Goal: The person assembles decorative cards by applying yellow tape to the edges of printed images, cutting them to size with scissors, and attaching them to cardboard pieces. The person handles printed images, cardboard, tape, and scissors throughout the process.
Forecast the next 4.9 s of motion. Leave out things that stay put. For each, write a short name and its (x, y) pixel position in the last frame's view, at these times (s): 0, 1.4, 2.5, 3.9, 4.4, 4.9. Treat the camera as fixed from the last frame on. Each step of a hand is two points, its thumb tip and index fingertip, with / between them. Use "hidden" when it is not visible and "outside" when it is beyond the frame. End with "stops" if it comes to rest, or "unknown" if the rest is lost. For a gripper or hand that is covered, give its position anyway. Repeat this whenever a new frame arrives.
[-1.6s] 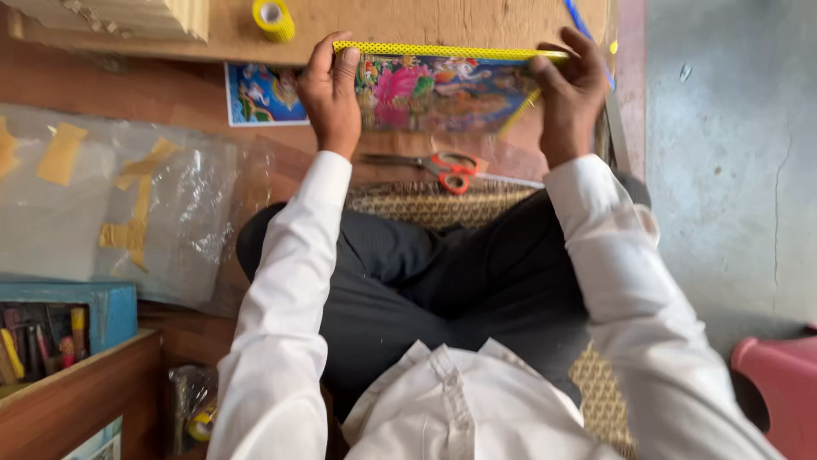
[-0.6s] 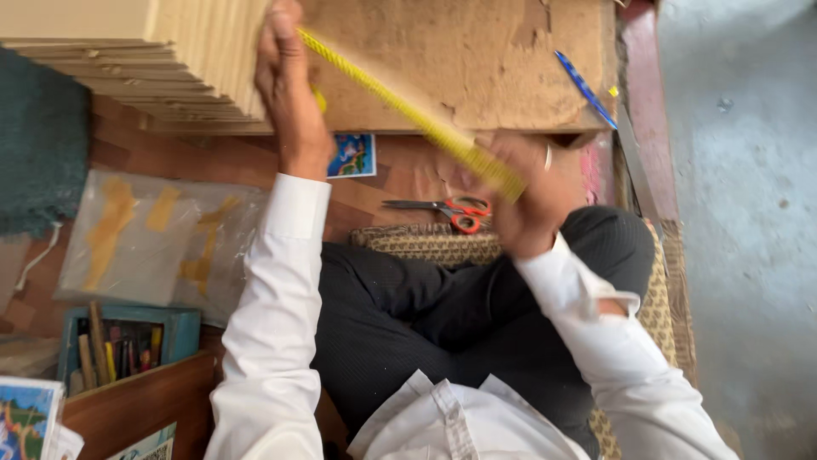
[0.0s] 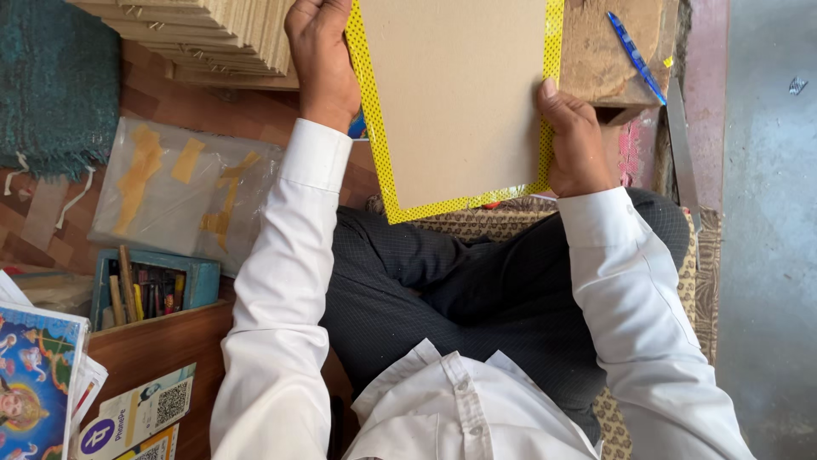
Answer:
yellow-bordered goddess picture board: (457, 89) (546, 82) (486, 99) (472, 52) (475, 92) (543, 7)
blue pen: (636, 57) (636, 57) (636, 57) (636, 57) (636, 57) (658, 56)
left hand: outside/(362, 9) (461, 177)/(469, 142) (405, 155)/(407, 143) (419, 146)/(429, 146) (437, 148)/(442, 147) (518, 79)/(511, 81)
right hand: (551, 78)/(523, 87) (649, 77)/(551, 55) (531, 94)/(528, 75) (567, 37)/(553, 26) (599, 40)/(589, 64) (641, 96)/(656, 84)

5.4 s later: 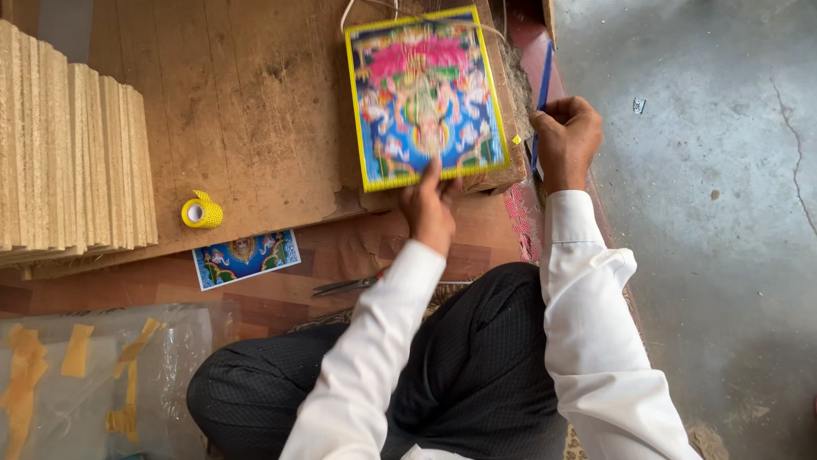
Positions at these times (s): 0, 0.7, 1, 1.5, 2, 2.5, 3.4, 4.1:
yellow-bordered goddess picture board: (426, 98) (436, 37) (433, 58) stops
blue pen: (543, 100) (547, 91) (470, 140) (464, 137) (448, 126) (473, 141) stops
yellow tape roll: (202, 212) (202, 212) (202, 212) (202, 212) (207, 202) (180, 209) stops
plain cardboard piece: hidden hidden hidden hidden hidden hidden outside (326, 189)
left hand: (433, 161)/(431, 157) (453, 83)/(460, 91) (377, 192)/(377, 184) (227, 221)/(189, 218) (224, 209)/(209, 196) outside (19, 240)/(0, 229) (306, 259)/(284, 243)
right hand: (539, 114)/(548, 111) (540, 108)/(547, 106) (487, 158)/(489, 148) (488, 142)/(487, 135) (467, 127)/(475, 110) (388, 183)/(396, 167) (375, 152)/(380, 149) (402, 201)/(417, 191)

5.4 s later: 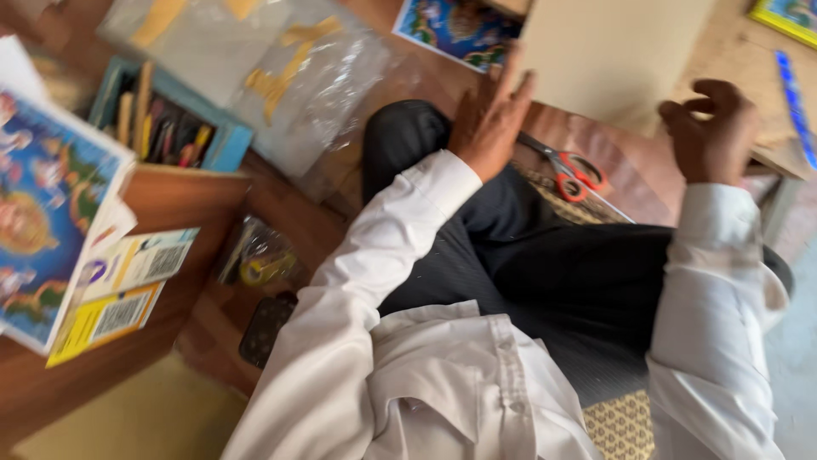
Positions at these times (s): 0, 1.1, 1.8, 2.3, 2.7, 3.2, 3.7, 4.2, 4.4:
white-bordered goddess print: (453, 28) (453, 28) (490, 35) (474, 23) outside hidden (670, 29) (613, 30) (605, 26)
left hand: (507, 115)/(524, 79) (435, 59)/(390, 26) (466, 47)/(413, 14) (404, 20)/(398, 12) (251, 9)/outside outside unknown
right hand: (668, 114)/(694, 92) (644, 101)/(665, 86) (642, 100)/(664, 85) (642, 94)/(665, 78) (638, 97)/(666, 77) (616, 104)/(687, 36) (653, 88)/(650, 83) (611, 173)/(614, 173) (569, 197)/(580, 176)

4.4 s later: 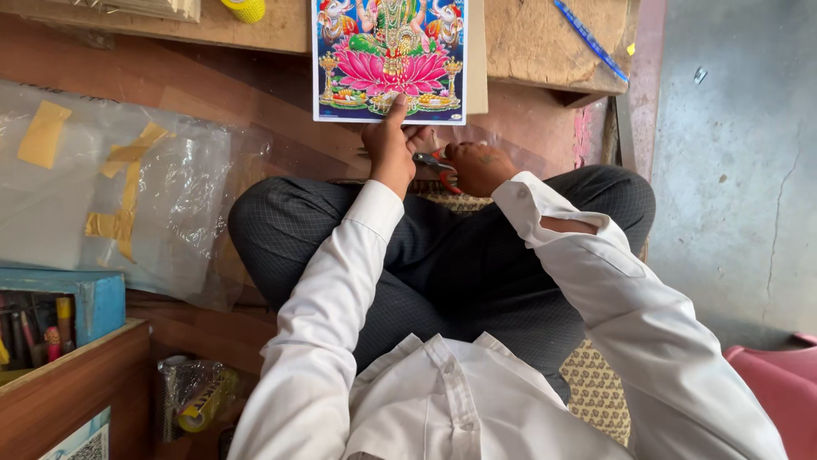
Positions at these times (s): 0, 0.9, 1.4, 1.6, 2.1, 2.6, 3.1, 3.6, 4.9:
white-bordered goddess print: (389, 38) (381, 53) (384, 51) (383, 52) (387, 66) (386, 70) (386, 70) (389, 67) (410, 68)
orange-handled scissors: (438, 165) (453, 210) (452, 189) (443, 184) (449, 183) (448, 183) (447, 183) (449, 185) (459, 169)
left hand: (401, 97)/(398, 99) (425, 104)/(426, 109) (434, 102)/(437, 103) (435, 103)/(438, 102) (435, 112)/(438, 109) (435, 117)/(438, 113) (433, 118)/(436, 114) (437, 118)/(440, 117) (447, 140)/(446, 137)
right hand: (457, 178)/(457, 155) (461, 226)/(450, 215) (460, 194)/(446, 194) (451, 192)/(440, 191) (454, 191)/(445, 184) (447, 194)/(445, 183) (444, 196)/(443, 183) (445, 197)/(444, 185) (459, 173)/(452, 171)

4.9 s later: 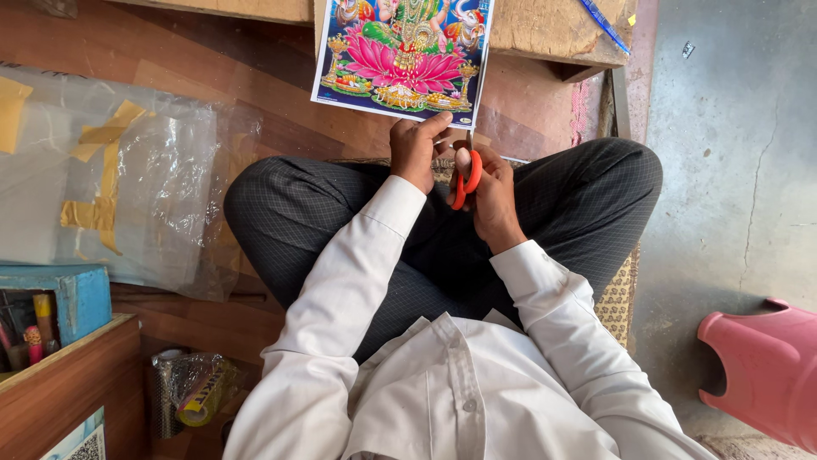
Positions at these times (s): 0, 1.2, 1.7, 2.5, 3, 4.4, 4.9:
white-bordered goddess print: (406, 38) (412, 51) (415, 57) (417, 65) (418, 74) (386, 51) (403, 7)
orange-handled scissors: (468, 143) (474, 146) (479, 131) (489, 112) (497, 98) (525, 114) (517, 97)
left hand: (446, 115)/(445, 112) (448, 133)/(448, 134) (448, 142)/(449, 140) (448, 151)/(448, 142) (448, 160)/(450, 149) (434, 129)/(432, 128) (397, 98)/(379, 53)
right hand: (462, 148)/(453, 148) (470, 141)/(454, 144) (478, 128)/(461, 142) (486, 109)/(464, 118) (495, 101)/(476, 116) (516, 104)/(503, 124) (481, 109)/(507, 96)

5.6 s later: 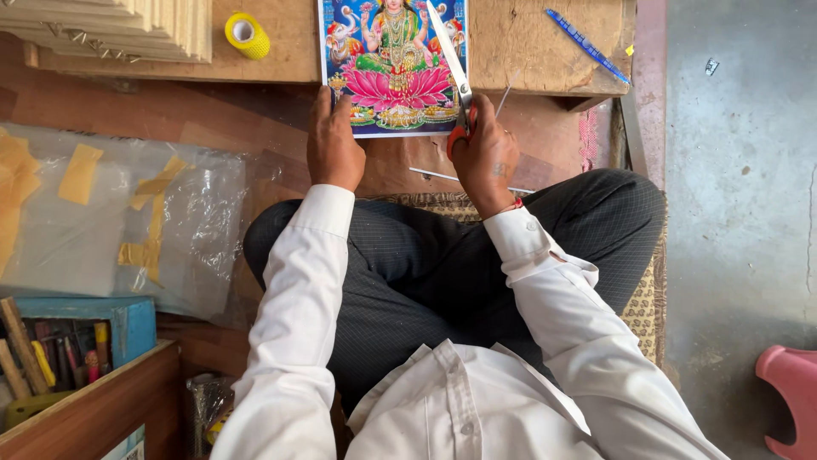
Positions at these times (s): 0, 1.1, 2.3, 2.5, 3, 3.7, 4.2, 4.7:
plain cardboard piece: hidden hidden hidden hidden (332, 96) outside (396, 116) (403, 127)
white-bordered goddess print: (394, 54) (395, 50) (396, 47) (397, 53) (405, 54) (640, 3) (403, 26) (396, 46)
orange-handled scissors: (461, 89) (536, 76) (542, 67) (545, 52) (547, 64) stops
left hand: (345, 129)/(345, 95) (344, 127)/(346, 95) (354, 130)/(355, 116) (355, 128)/(357, 115) (386, 137)/(383, 122) (387, 47)/(373, 30) (439, 154)/(440, 144) (360, 137)/(352, 98)
right hand: (463, 131)/(474, 97) (520, 107)/(544, 87) (542, 101)/(552, 82) (550, 89)/(559, 69) (496, 93)/(489, 90) (616, 53)/(619, 43) (470, 100)/(467, 92) (445, 134)/(467, 91)

